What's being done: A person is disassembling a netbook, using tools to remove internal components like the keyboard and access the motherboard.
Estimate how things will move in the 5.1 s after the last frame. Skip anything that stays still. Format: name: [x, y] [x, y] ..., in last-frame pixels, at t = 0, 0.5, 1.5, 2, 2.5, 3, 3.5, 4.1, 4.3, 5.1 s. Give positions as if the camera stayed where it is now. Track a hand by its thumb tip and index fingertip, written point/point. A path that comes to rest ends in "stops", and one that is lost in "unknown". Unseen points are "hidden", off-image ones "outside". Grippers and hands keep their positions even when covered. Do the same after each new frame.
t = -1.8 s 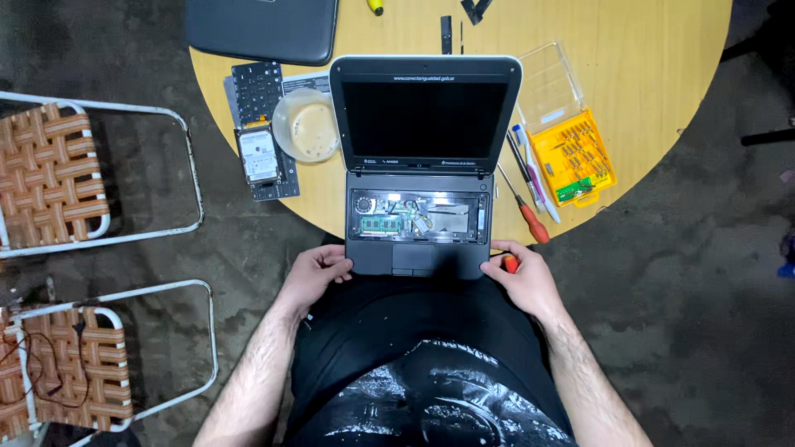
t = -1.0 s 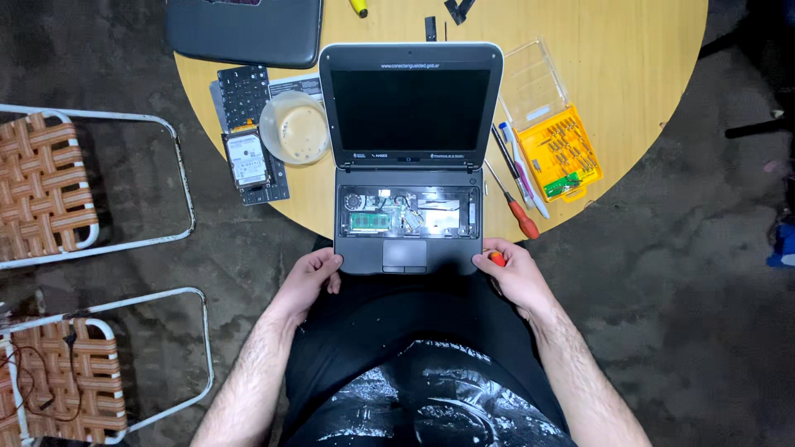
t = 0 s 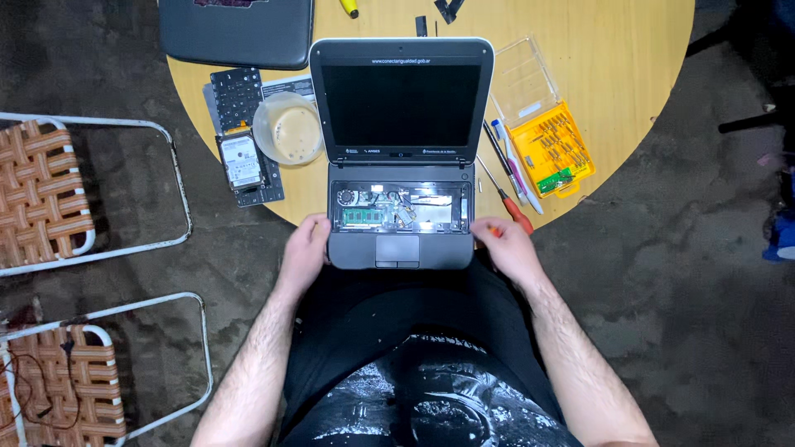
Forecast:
small orange-handled screwdriver: [494, 231] [492, 212] [487, 228] [485, 231] [487, 253] [494, 258] [495, 255] [497, 245] [499, 244] hidden
left hand: [325, 218]/[333, 221] [333, 201]/[341, 206] [327, 198]/[337, 198] [322, 202]/[319, 198] [313, 218]/[311, 209] [319, 233]/[323, 217] [348, 260]/[334, 232] [344, 237]/[341, 229] [342, 230]/[338, 229] [341, 229]/[336, 233]
right hand: [476, 228]/[470, 230] [472, 213]/[468, 219] [464, 232]/[454, 221] [463, 234]/[452, 222] [460, 251]/[467, 228] [469, 261]/[479, 226] [464, 277]/[485, 231] [472, 242]/[481, 235] [475, 245]/[492, 220] [479, 207]/[472, 198]

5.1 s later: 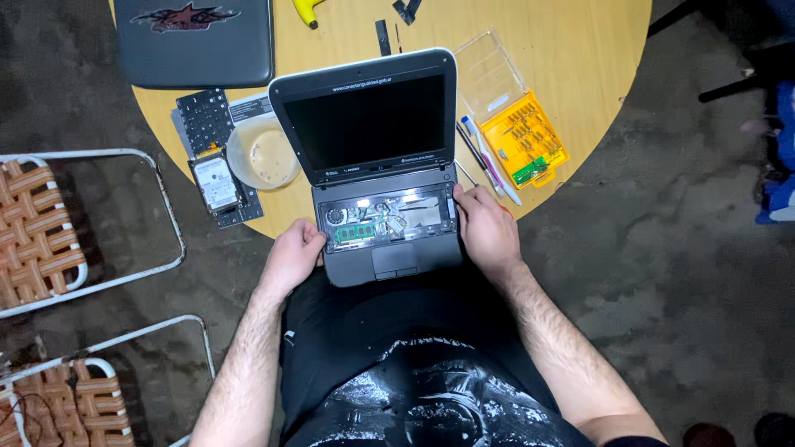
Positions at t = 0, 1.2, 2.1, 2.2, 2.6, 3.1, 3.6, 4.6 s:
small orange-handled screwdriver: hidden [466, 202] [470, 204] [469, 205] [470, 207] [482, 235] [485, 242] [487, 236]
left hand: [324, 240]/[320, 245] [321, 233]/[316, 220] [320, 246]/[315, 211] [319, 247]/[313, 213] [321, 246]/[315, 213] [338, 268]/[326, 258] [330, 260]/[328, 258] [328, 258]/[326, 249]
right hand: [457, 205]/[451, 196] [460, 209]/[465, 203] [458, 208]/[464, 197] [458, 208]/[463, 196] [458, 210]/[463, 198] [463, 243]/[470, 231] [467, 249]/[466, 238] [462, 239]/[463, 238]

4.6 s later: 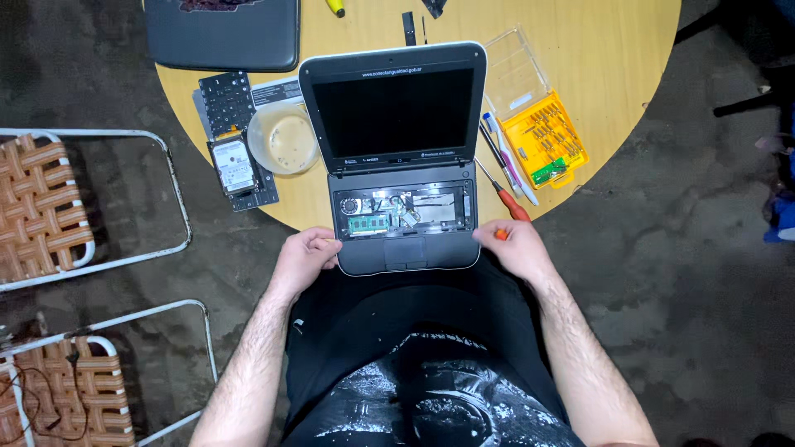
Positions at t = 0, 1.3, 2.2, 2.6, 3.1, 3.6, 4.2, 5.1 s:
open gray netbook: [400, 166] [400, 169] [404, 174] [410, 177] stops
small orange-handled screwdriver: [501, 233] [492, 200] hidden hidden hidden hidden hidden hidden
left hand: [340, 247]/[337, 238] [336, 202]/[330, 183] [338, 179]/[346, 165] [334, 179]/[344, 166] [325, 180]/[342, 169] [335, 186]/[346, 170] [330, 185]/[345, 177] [330, 186]/[344, 180]
right hand: [476, 235]/[477, 235] [474, 202]/[472, 187] [484, 172]/[473, 192] [491, 179]/[477, 189] [491, 184]/[475, 176] [490, 182]/[476, 187] stops

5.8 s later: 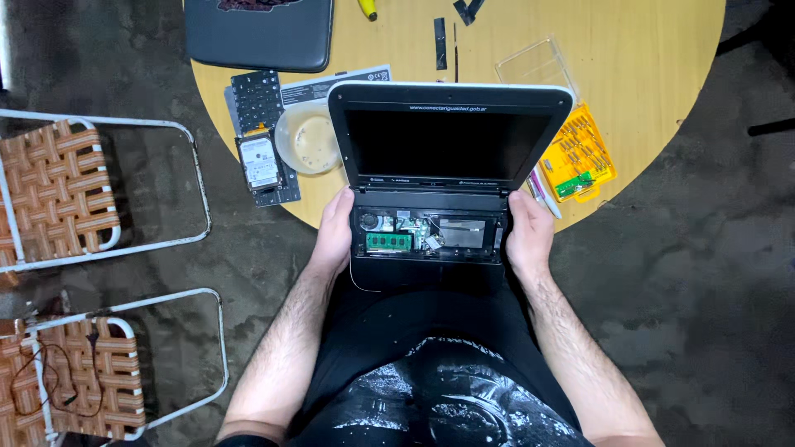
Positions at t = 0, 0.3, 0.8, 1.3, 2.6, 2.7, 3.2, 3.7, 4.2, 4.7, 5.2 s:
small orange-handled screwdriver: hidden hidden hidden hidden [525, 208] [524, 208] [524, 207] [524, 207] [515, 194] hidden hidden
left hand: [355, 190]/[368, 178] [351, 191]/[365, 178] [351, 195]/[362, 175] [350, 199]/[359, 178] [367, 199]/[358, 171] [369, 198]/[360, 170] [364, 191]/[369, 180] [390, 194]/[377, 176] [397, 190]/[369, 174] [360, 202]/[361, 166] [362, 202]/[353, 189]
right hand: [514, 198]/[502, 197] [511, 197]/[500, 192] [519, 198]/[509, 180] [523, 197]/[514, 177] [502, 197]/[504, 183] [504, 198]/[507, 183] [508, 198]/[504, 183] [479, 203]/[497, 181] [473, 196]/[493, 177] [470, 190]/[496, 180] [476, 197]/[498, 172]

